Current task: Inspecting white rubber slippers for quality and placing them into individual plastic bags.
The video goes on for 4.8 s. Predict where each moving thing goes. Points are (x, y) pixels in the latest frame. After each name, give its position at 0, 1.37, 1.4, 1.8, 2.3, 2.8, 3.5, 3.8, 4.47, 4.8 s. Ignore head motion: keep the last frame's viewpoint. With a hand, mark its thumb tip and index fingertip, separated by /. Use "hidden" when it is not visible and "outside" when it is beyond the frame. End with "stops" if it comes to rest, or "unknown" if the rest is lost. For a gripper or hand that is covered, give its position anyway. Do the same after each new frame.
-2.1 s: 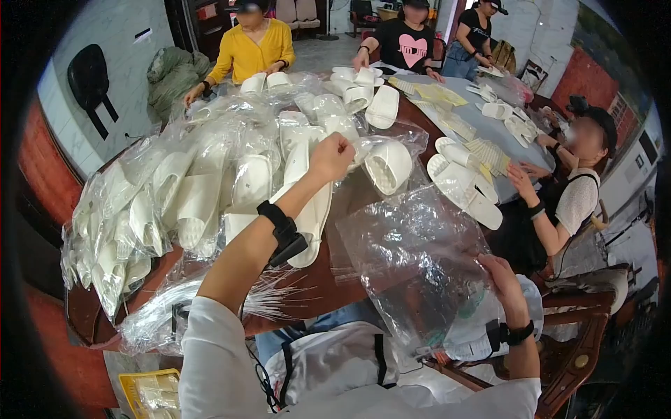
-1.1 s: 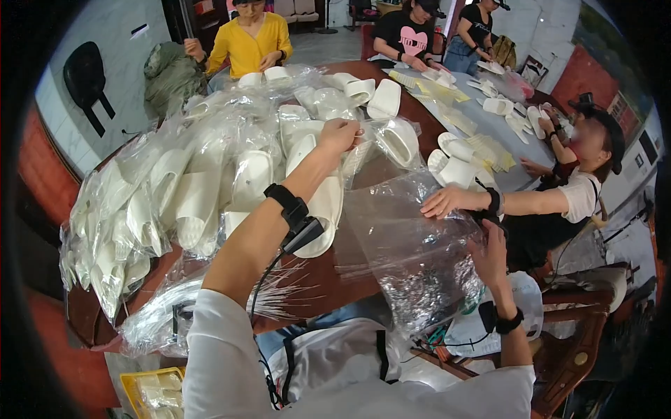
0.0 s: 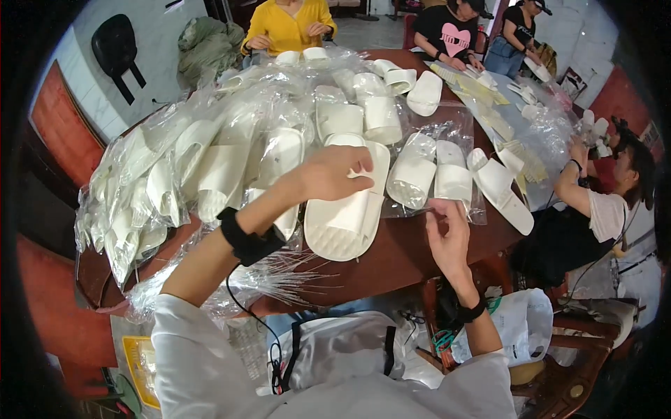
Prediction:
white rubber slipper: (342, 201) (317, 254) (319, 252) (325, 253) stops
white rubber slipper: (372, 204) (390, 243) (387, 239) (384, 239) stops
thin clear plastic tie: hidden hidden hidden (352, 290) (334, 304) (331, 307) (328, 305) (332, 294) (295, 270) (285, 269)
left hand: (366, 186)/(364, 173) (304, 286)/(324, 244) (308, 286)/(328, 245) (313, 288)/(320, 255) (325, 310)/(323, 299) (324, 310)/(325, 302) (322, 307)/(326, 303) (327, 304)/(326, 288) (178, 307)/(156, 309) (173, 292)/(149, 290)
right hand: (430, 216)/(433, 205) (403, 240)/(395, 227) (401, 238)/(394, 225) (374, 292)/(371, 283) (348, 303)/(346, 300) (339, 310)/(340, 307) (332, 308)/(332, 306) (341, 296)/(339, 292) (301, 272)/(297, 267) (289, 270)/(286, 264)

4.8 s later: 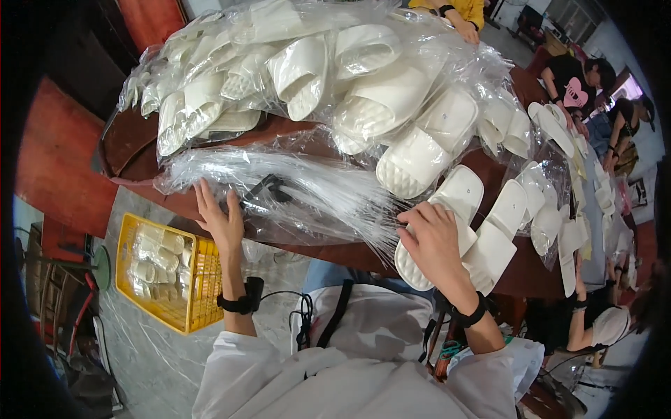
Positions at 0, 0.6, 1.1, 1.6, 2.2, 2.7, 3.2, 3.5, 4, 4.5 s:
thin clear plastic tie: (402, 226) (430, 243) (439, 249) hidden hidden (466, 283) (463, 283) (468, 297) (468, 292) (458, 262)
left hand: (230, 193)/(200, 179) (347, 236)/(349, 200) (362, 227)/(373, 217) (354, 219)/(365, 210) (346, 214)/(355, 204) (464, 283)/(471, 269) (471, 260)/(474, 249) (479, 255)/(489, 237) (488, 214)/(488, 210) (479, 216)/(476, 217)
right hand: (405, 230)/(405, 222) (431, 247)/(435, 243) (442, 249)/(445, 250) (505, 232)/(499, 234) (578, 285)/(570, 296) (464, 285)/(462, 281) (457, 303)/(456, 303) (470, 309)/(467, 316) (470, 298)/(463, 301) (467, 277)/(462, 266)

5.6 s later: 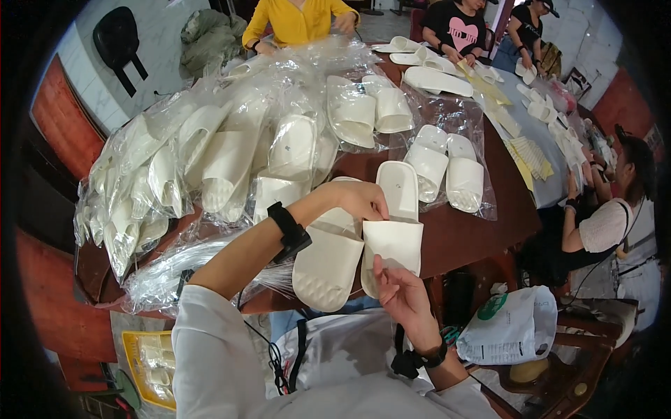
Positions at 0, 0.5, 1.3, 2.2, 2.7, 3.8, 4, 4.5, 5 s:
thin clear plastic tie: (374, 256) (376, 258) (362, 272) (327, 279) (328, 283) (335, 278) (334, 279) (347, 297) (348, 299)
left hand: (379, 223)/(383, 225) (382, 217)/(382, 215) (340, 211)/(348, 210) (314, 216)/(319, 215) (323, 239)/(332, 244) (345, 245)/(346, 244) (337, 255)/(343, 251) (337, 249)/(340, 236) (346, 312)/(340, 292)
right hand: (391, 267)/(386, 258) (391, 270)/(386, 261) (387, 287)/(379, 272) (340, 304)/(328, 290) (338, 283)/(336, 288) (339, 277)/(334, 293) (340, 276)/(334, 294) (358, 292)/(348, 299) (358, 291)/(346, 300)

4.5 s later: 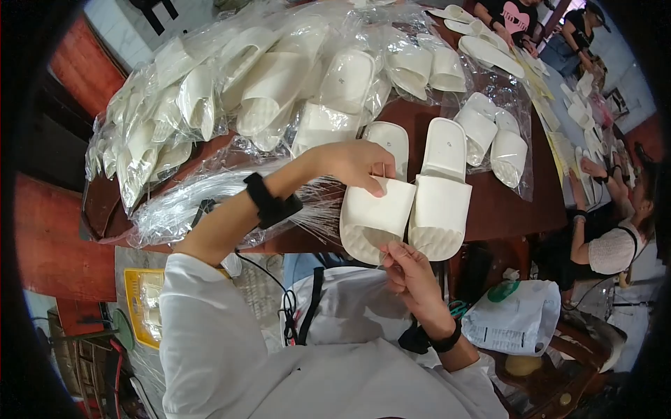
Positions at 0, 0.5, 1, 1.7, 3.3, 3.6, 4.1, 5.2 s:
thin clear plastic tie: (382, 246) (383, 248) (390, 263) (388, 264) (392, 263) (394, 262) (392, 260) (392, 256)
left hand: (379, 193)/(382, 180) (379, 262)/(376, 239) (386, 264)/(386, 258) (387, 256)/(388, 247) (386, 252)/(383, 251) (386, 248)/(388, 251) stops
right hand: (395, 242)/(382, 248) (395, 241)/(379, 249) (419, 246)/(399, 253) (396, 279)/(393, 267) (395, 266)/(407, 260) (398, 265)/(410, 259) (396, 261)/(407, 256) (399, 256)/(405, 250)

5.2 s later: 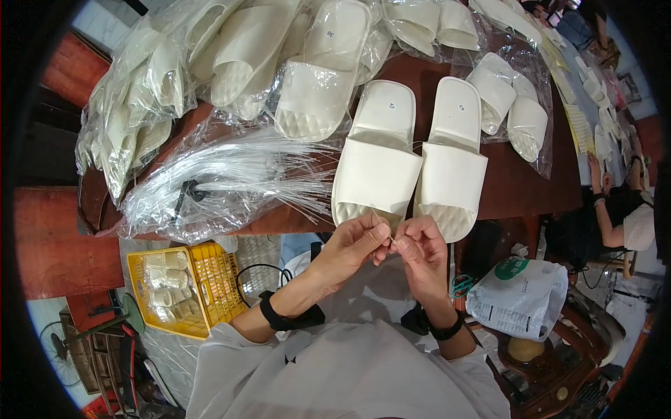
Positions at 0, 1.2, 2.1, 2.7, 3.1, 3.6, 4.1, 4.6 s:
white rubber slipper: (377, 160) (377, 160) (381, 159) (571, 136) (546, 139) (557, 139) stops
white rubber slipper: (452, 161) (452, 161) (456, 157) (608, 169) (577, 163) (582, 165) stops
clear plastic bag: (511, 105) (511, 105) (511, 105) (511, 105) (511, 105) (524, 90) (542, 53) outside
white rubber slipper: (491, 92) (491, 92) (491, 92) (491, 92) (491, 92) (486, 49) (499, 48) (412, 20)
white rubber slipper: (526, 120) (526, 120) (526, 120) (526, 120) (526, 120) (523, 115) (529, 127) (563, 78)
left hand: (384, 225)/(389, 234) (390, 227)/(393, 234) (372, 210)/(358, 143) (462, 143)/(454, 142) (469, 113)/(466, 128) (471, 60)/(473, 66) outside unknown
right hand: (401, 239)/(408, 232) (400, 238)/(406, 225) (394, 176)/(409, 149) (592, 156)/(598, 152) (564, 141)/(567, 140) (527, 141)/(544, 127) (488, 180)/(496, 164) (463, 149)/(469, 134)

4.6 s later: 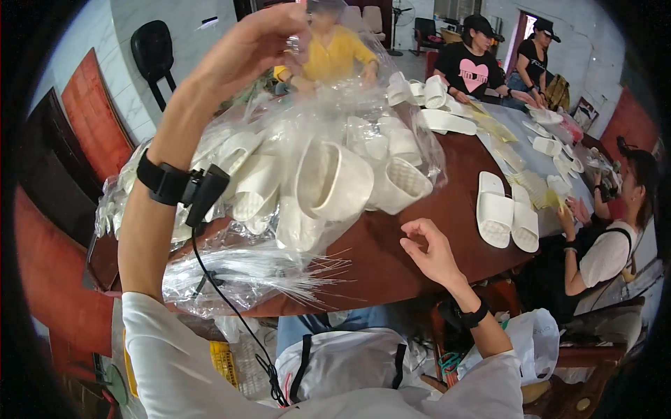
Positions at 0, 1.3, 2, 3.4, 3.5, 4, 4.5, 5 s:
clear plastic bag: (351, 147) (226, 115) (173, 171) (414, 251) (417, 250) (446, 244) (474, 238) (462, 233)
white rubber slipper: (333, 180) (321, 213) (352, 233) (352, 233) (352, 233) (352, 233) (339, 248) (339, 262)
white rubber slipper: (399, 182) (410, 236) (394, 243) stops
left hand: (292, 14)/(313, 23) (140, 72)/(142, 69) (96, 111)/(102, 84) (353, 202)/(344, 207) (346, 205)/(336, 211) (353, 186)/(346, 187) (342, 238)/(351, 203) (341, 252)/(339, 220)
right hand: (404, 241)/(407, 230) (439, 228)/(402, 230) (425, 220)/(425, 211) (472, 255)/(471, 260) (476, 253)/(474, 257) (502, 245)/(500, 248) (522, 228)/(522, 232) (498, 214)/(510, 205)

